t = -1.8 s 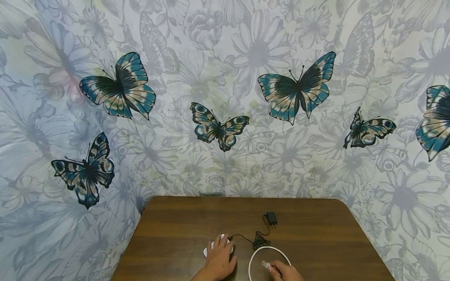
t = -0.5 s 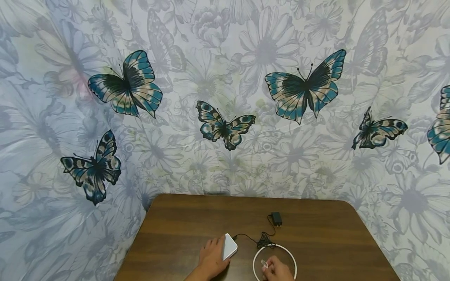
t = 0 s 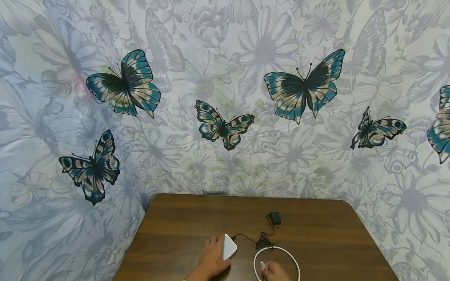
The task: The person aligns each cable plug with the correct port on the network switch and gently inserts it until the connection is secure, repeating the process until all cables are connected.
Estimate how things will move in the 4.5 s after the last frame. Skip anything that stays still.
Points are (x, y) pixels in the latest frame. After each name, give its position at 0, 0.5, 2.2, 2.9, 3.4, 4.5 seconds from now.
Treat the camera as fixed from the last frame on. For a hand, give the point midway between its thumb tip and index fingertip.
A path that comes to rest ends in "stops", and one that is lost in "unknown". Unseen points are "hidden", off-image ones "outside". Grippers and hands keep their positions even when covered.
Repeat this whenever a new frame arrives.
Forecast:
white network switch: (226, 247) (227, 247) (229, 255) (229, 256) (229, 257) (230, 252)
white ethernet cable: (281, 248) hidden (286, 250) (288, 251) (294, 248) (291, 247)
left hand: (226, 251) (228, 249) (232, 252) (235, 251) (229, 246) (228, 243)

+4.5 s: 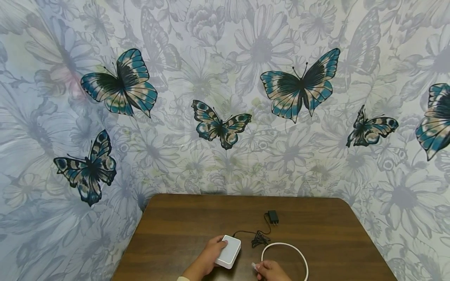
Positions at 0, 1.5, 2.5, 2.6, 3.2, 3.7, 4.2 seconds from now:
white network switch: (228, 251) (233, 250) (233, 249) (233, 249) (237, 253) stops
left hand: (226, 242) (233, 239) (233, 237) (233, 237) (237, 241) stops
right hand: (256, 273) (246, 254) (245, 259) (246, 259) (248, 266) stops

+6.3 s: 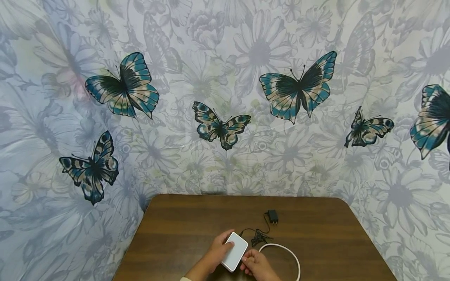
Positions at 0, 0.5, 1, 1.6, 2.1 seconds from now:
white network switch: (234, 251) (233, 252) (233, 257) (231, 259) (227, 258)
left hand: (233, 240) (232, 241) (233, 246) (231, 249) (227, 249)
right hand: (242, 263) (241, 264) (244, 263) (251, 257) (254, 255)

